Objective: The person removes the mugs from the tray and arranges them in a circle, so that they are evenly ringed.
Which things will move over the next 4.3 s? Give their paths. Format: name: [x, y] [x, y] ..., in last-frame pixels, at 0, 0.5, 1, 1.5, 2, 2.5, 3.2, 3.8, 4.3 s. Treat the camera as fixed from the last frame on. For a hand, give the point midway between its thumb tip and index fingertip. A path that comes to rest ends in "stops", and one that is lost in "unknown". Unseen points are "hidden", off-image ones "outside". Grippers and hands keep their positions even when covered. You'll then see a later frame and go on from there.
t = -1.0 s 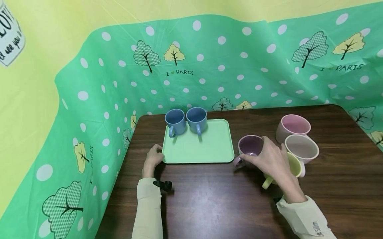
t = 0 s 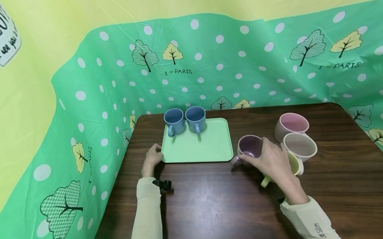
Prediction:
right hand: [258, 150] [258, 151] [261, 140] [248, 122] [223, 117] [212, 112] [203, 111] [202, 113] [204, 115]

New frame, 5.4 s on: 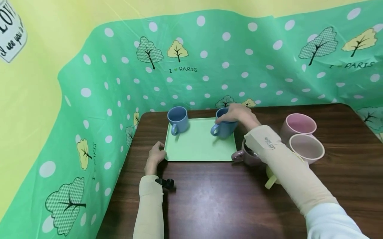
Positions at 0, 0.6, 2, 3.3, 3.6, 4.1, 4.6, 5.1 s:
blue mug: [225, 123] [240, 126] [248, 129] stops
right hand: [230, 120] [245, 122] [251, 126] [252, 122] [256, 120] [247, 110] [216, 110] [199, 112]

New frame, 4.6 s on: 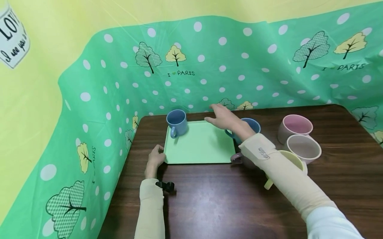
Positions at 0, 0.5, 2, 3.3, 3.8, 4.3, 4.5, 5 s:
blue mug: [177, 122] [177, 122] [180, 126] [196, 132] [218, 113] [236, 109] [242, 109] [253, 111]
right hand: [214, 112] [198, 115] [185, 120] [200, 129] [223, 107] [241, 104] [247, 106] [260, 110]

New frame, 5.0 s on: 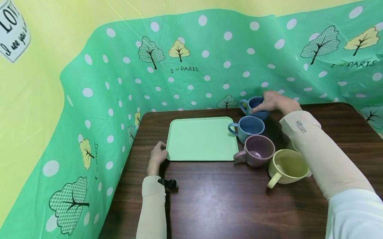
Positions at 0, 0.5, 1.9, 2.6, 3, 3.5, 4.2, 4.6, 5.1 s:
blue mug: [258, 108] [263, 111] [267, 116] stops
right hand: [264, 107] [269, 110] [273, 114] [274, 114] [281, 106] [298, 110] [311, 126] [310, 126] [305, 124]

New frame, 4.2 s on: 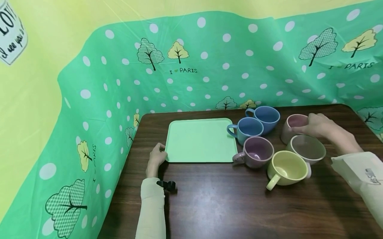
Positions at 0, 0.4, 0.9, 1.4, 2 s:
right hand: [309, 127] [309, 127] [304, 126] [302, 123] [299, 122]

